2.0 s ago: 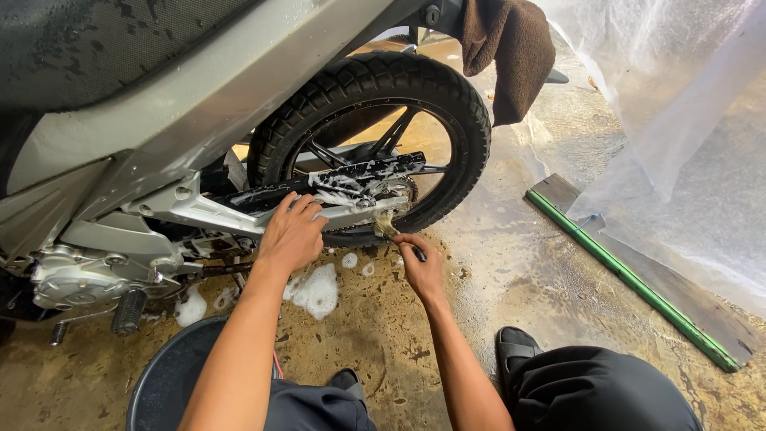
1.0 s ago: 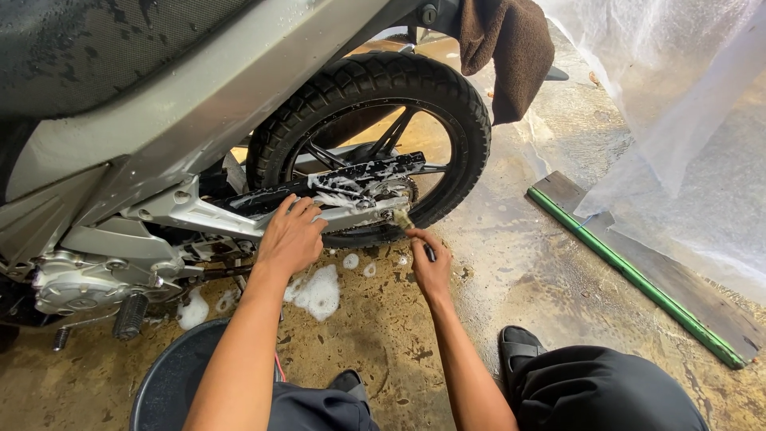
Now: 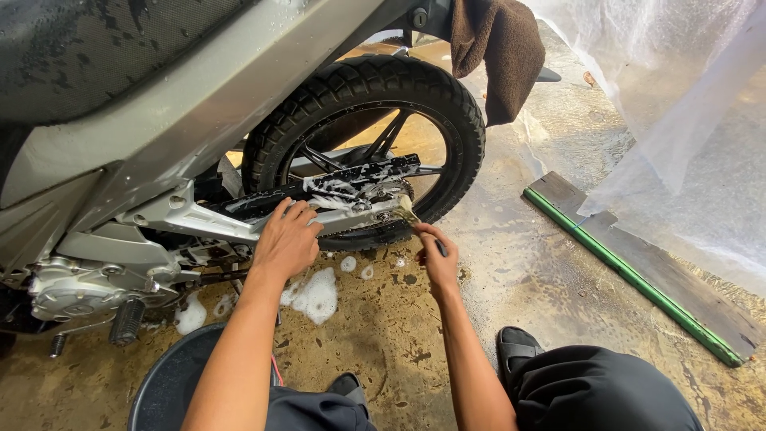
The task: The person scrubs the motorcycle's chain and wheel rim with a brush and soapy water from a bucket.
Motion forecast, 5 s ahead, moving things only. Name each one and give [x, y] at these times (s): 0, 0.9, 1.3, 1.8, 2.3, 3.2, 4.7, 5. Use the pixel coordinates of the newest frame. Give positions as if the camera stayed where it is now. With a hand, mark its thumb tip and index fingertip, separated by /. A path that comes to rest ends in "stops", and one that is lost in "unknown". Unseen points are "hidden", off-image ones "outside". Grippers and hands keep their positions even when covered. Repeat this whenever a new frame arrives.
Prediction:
small paintbrush with black handle: [420, 226] [425, 224] [418, 229] [416, 229] [409, 233] [386, 244] [393, 233] [406, 232]
right hand: [419, 234]/[413, 224] [428, 232]/[423, 224] [423, 237]/[415, 229] [412, 240]/[405, 234] [414, 240]/[408, 234] [387, 253]/[380, 243] [396, 242]/[390, 232] [407, 241]/[402, 233]

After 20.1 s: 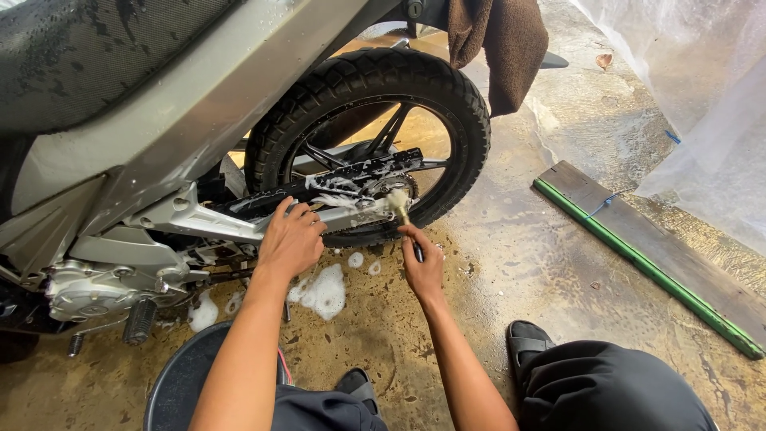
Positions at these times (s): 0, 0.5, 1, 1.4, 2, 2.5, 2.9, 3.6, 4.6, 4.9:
small paintbrush with black handle: [407, 223] [407, 223] [410, 226] [411, 224] [402, 226] [408, 224] [411, 223] [394, 234] [409, 237] [409, 236]
right hand: [409, 236]/[402, 228] [408, 237]/[402, 227] [406, 238]/[399, 230] [409, 238]/[404, 229] [404, 240]/[397, 233] [405, 236]/[399, 228] [413, 235]/[407, 227] [398, 245]/[390, 241] [409, 246]/[404, 238] [412, 245]/[405, 238]

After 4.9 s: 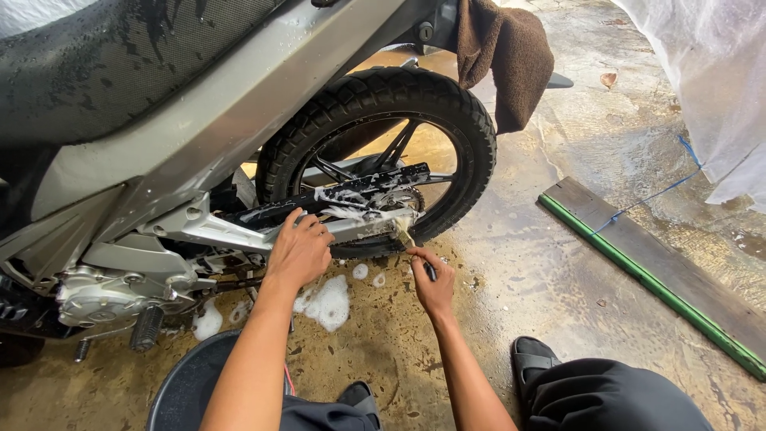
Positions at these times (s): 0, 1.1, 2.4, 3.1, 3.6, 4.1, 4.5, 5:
small paintbrush with black handle: [415, 248] [417, 246] [413, 245] [395, 249] [405, 245] [340, 283] [265, 347] [236, 378]
left hand: [325, 249]/[326, 240] [323, 249]/[326, 240] [323, 248]/[326, 239] [322, 250]/[330, 225] [322, 265]/[330, 234] [250, 340]/[252, 307] [200, 383]/[184, 343] [172, 411]/[145, 375]
right hand: [417, 256]/[411, 249] [417, 253]/[413, 246] [416, 252]/[410, 246] [401, 255]/[393, 245] [406, 254]/[400, 247] [345, 284]/[340, 282] [268, 352]/[266, 349] [236, 389]/[230, 385]

